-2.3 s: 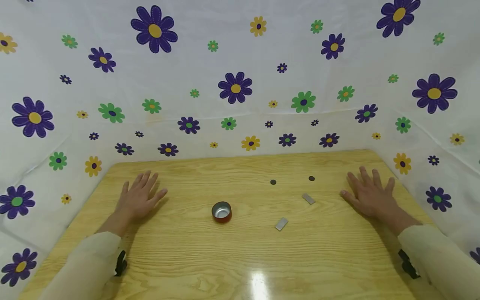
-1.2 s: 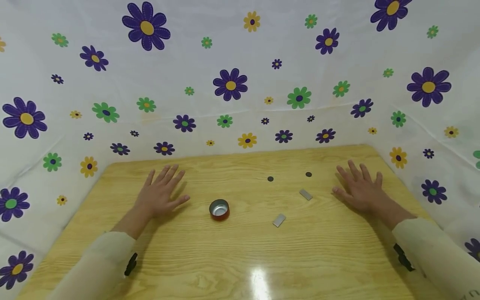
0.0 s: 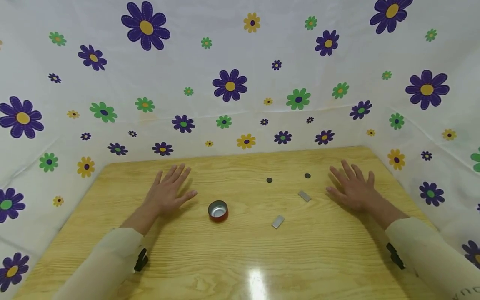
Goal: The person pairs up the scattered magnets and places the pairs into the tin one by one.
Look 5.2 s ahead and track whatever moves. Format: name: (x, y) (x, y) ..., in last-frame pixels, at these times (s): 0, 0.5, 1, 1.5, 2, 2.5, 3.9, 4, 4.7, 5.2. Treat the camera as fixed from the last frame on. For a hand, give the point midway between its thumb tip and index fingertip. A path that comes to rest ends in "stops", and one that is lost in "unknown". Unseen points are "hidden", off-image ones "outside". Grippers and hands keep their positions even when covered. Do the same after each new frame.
left hand: (188, 178) (196, 178) (207, 181) unknown

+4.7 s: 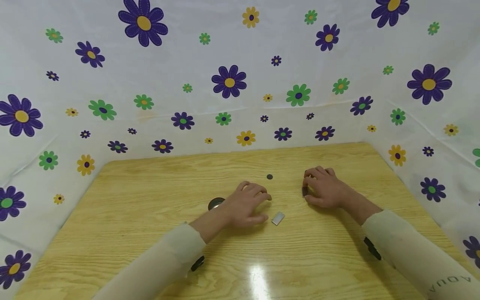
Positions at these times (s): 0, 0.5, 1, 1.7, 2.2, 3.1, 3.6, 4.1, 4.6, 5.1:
rectangular silver magnet: (305, 192) (303, 191) (303, 191) (302, 191) (300, 192) (291, 194) (288, 195) (285, 195) (282, 196) (277, 199)
rectangular silver magnet: (278, 218) (278, 218) (278, 217) (272, 207) (271, 205) (270, 201) stops
left hand: (260, 204) (269, 209) (271, 212) (265, 204) (264, 201) (263, 198) stops
right hand: (294, 191) (292, 190) (291, 189) (291, 189) (290, 190) (280, 191) (277, 192) (275, 192) (272, 192) (268, 194)

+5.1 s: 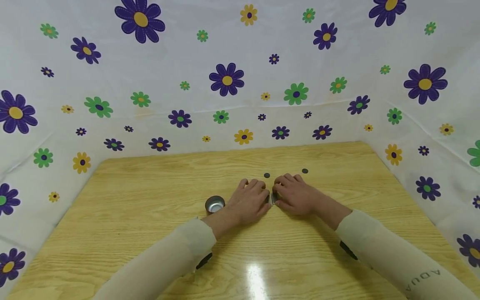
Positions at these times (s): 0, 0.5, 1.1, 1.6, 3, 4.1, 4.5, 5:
left hand: (260, 196) (259, 196) (240, 191) (227, 191) (219, 197) (212, 203) stops

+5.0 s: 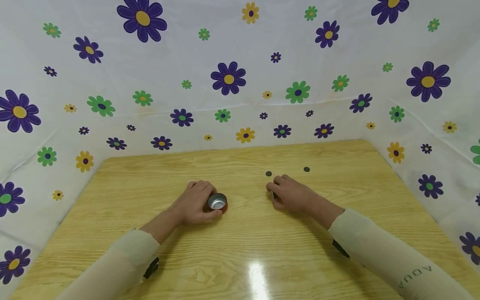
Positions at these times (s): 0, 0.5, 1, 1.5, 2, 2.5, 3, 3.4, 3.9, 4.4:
small round red tin: (217, 203) (225, 201) (237, 198) (242, 197) (243, 197) (246, 197) (248, 197) stops
rectangular silver magnet: hidden (275, 193) (271, 193) (270, 191) (265, 189) (264, 188) (262, 188) (257, 190) (252, 193) hidden
rectangular silver magnet: hidden (273, 193) (269, 193) (268, 191) (262, 189) (261, 188) (259, 189) (255, 191) (250, 193) hidden
left hand: (213, 200) (220, 199) (230, 196) (235, 195) (236, 195) (239, 194) (239, 194) (241, 194) stops
right hand: (262, 192) (261, 189) (259, 190) (258, 189) (253, 185) (252, 184) (251, 184) (247, 185) (242, 187) (245, 198)

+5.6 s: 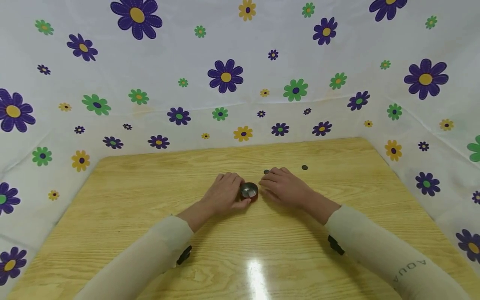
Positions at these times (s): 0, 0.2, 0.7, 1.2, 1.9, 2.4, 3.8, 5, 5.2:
round black magnet: (266, 172) (266, 172) (266, 172) (266, 172) (267, 172) (268, 172) (269, 182) (275, 184) (276, 183)
round black magnet: (305, 167) (305, 167) hidden hidden (304, 167) (301, 170) (297, 177) (291, 179) (288, 180)
left hand: (239, 189) (239, 185) (249, 182) (258, 183) (265, 180) (264, 183) (257, 181) (264, 182) (265, 182)
right hand: (253, 186) (262, 184) (274, 180) (284, 176) (295, 169) (291, 172) (288, 176) (281, 179) (279, 179)

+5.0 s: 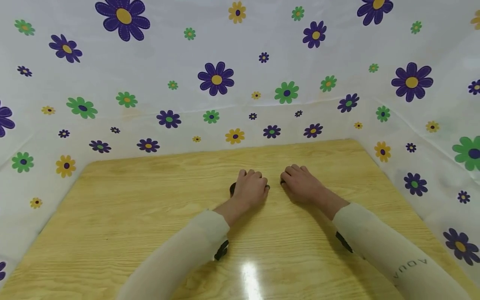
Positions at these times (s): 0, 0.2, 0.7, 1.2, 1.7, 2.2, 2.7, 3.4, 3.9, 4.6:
round black magnet: (283, 182) (281, 182) (276, 185) (274, 184) stops
left hand: (257, 184) (257, 184) (259, 184) (255, 184) (246, 187) (237, 185) (230, 187) stops
right hand: (274, 181) (271, 182) (266, 183) (264, 183) (261, 185) stops

